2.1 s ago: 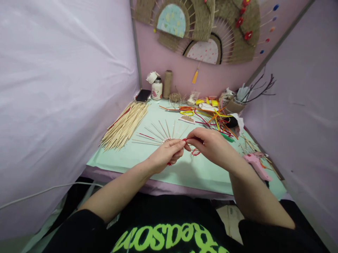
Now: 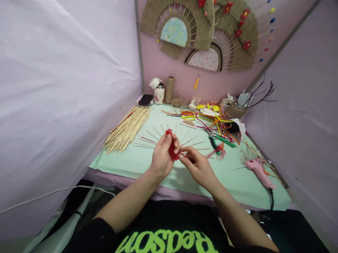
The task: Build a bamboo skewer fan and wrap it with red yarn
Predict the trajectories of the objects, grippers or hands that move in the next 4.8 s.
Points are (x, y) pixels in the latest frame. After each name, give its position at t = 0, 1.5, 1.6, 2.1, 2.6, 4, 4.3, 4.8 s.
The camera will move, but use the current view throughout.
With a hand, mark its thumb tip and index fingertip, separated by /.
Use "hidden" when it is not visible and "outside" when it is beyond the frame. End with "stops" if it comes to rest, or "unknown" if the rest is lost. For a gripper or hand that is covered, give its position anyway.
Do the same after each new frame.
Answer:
red yarn bundle: (172, 148) (174, 139) (171, 136) (157, 130) (174, 142) (186, 152) (187, 151) (192, 148)
left hand: (172, 132)/(175, 138) (175, 122)/(177, 132) (170, 118)/(173, 128) (157, 112)/(161, 121) (182, 124)/(181, 133) (197, 136)/(194, 144) (197, 137)/(193, 145) (199, 139)/(198, 150)
right hand: (180, 156)/(179, 151) (182, 148)/(180, 139) (182, 147)/(180, 141) (187, 158)/(185, 161) (199, 151)/(196, 155) (199, 141)/(198, 145) (198, 140)/(198, 146) (202, 140)/(200, 144)

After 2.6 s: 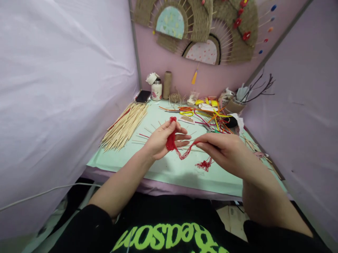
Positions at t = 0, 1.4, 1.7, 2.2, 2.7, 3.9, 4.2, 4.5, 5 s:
red yarn bundle: (171, 138) (184, 148) (185, 147) (189, 143) (189, 144) (186, 146) (188, 147) (183, 150) (165, 140)
left hand: (178, 119)/(179, 129) (195, 131)/(191, 140) (195, 132)/(191, 140) (196, 134)/(196, 145) (194, 144)/(194, 151) (189, 144)/(188, 153) (192, 145)/(191, 155) (187, 141)/(187, 152) (169, 126)/(170, 137)
right hand: (196, 146)/(194, 150) (196, 136)/(195, 141) (195, 136)/(196, 141) (199, 136)/(197, 140) (198, 140)/(200, 145) (191, 142)/(191, 142) (191, 143)/(191, 144) (193, 141)/(189, 138) (176, 158)/(173, 161)

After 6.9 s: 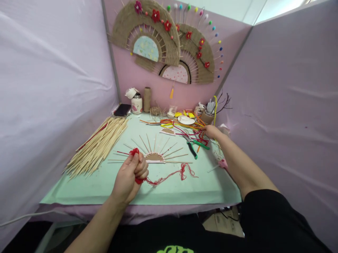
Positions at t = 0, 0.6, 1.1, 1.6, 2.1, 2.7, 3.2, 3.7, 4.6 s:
red yarn bundle: (137, 165) (135, 165) (135, 166) (148, 181) (167, 190) (167, 190) (147, 159) (154, 157) (135, 144)
small red-handled scissors: hidden hidden (210, 112) (170, 132) (125, 170) (160, 132) (196, 130) hidden hidden
left hand: (141, 152)/(141, 163) (138, 151)/(139, 162) (138, 152)/(138, 163) (149, 167)/(150, 177) (169, 189)/(169, 200) (169, 188)/(168, 201) (152, 148)/(151, 157) (158, 150)/(160, 157) (132, 126)/(137, 139)
right hand: (200, 133)/(200, 130) (192, 128)/(193, 125) (211, 111)/(210, 113) (171, 129)/(173, 132) (130, 165)/(134, 165) (165, 133)/(168, 134) (196, 125)/(198, 125) (161, 149)/(160, 149) (155, 158)/(153, 164)

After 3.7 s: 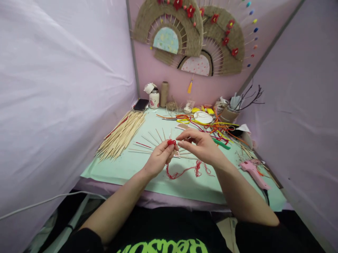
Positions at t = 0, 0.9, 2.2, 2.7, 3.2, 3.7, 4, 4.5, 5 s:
red yarn bundle: (171, 149) (153, 135) (138, 156) (134, 156) (134, 157) (132, 157) (133, 156) (126, 156) (130, 154)
left hand: (175, 143)/(176, 150) (152, 117)/(155, 130) (136, 143)/(138, 151) (131, 144)/(135, 152) (130, 144)/(135, 152) (129, 144)/(133, 152) (129, 145)/(133, 152) (121, 144)/(127, 152) (127, 141)/(131, 150)
right hand: (178, 142)/(177, 141) (171, 150)/(169, 156) (167, 172)/(167, 175) (175, 173)/(177, 176) (176, 164)/(174, 161) (171, 165)/(171, 165) (163, 164)/(163, 166) (174, 163)/(174, 165) (175, 162)/(170, 155)

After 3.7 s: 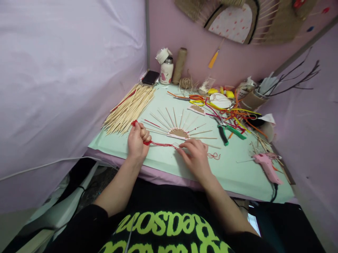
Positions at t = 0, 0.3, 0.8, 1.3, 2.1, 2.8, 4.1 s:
red yarn bundle: (140, 134) (141, 133) (134, 132) (139, 130) (115, 111) (89, 133) (107, 133)
left hand: (137, 119)/(142, 128) (137, 120)/(142, 128) (129, 118)/(135, 128) (136, 115)/(140, 126) (103, 93)/(115, 105) (70, 113)/(79, 134) (103, 113)/(108, 133)
right hand: (181, 147)/(181, 147) (172, 145)/(172, 147) (184, 145)/(184, 147) (187, 145)/(182, 137) (216, 161)/(211, 152) (233, 112)/(233, 113) (221, 108)/(226, 107)

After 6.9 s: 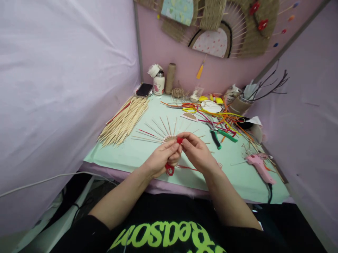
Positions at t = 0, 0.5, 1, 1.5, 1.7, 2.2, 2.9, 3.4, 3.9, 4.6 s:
red yarn bundle: (174, 154) (146, 132) (172, 143) (161, 140) (168, 149) (180, 149) (178, 145) (180, 146) (178, 145) (178, 145)
left hand: (180, 141)/(178, 150) (145, 117)/(149, 127) (170, 129)/(170, 136) (165, 126)/(166, 133) (176, 135)/(175, 142) (186, 143)/(183, 149) (179, 144)/(182, 146) (179, 146)/(183, 147) (178, 145)/(181, 146) (176, 145)/(180, 145)
right hand: (182, 142)/(178, 140) (172, 157)/(169, 163) (182, 154)/(177, 154) (181, 159)/(181, 161) (181, 156)/(180, 157) (181, 155)/(180, 153) (179, 152)/(180, 154) (180, 157)/(180, 158) (181, 156)/(182, 158) (178, 152)/(179, 156)

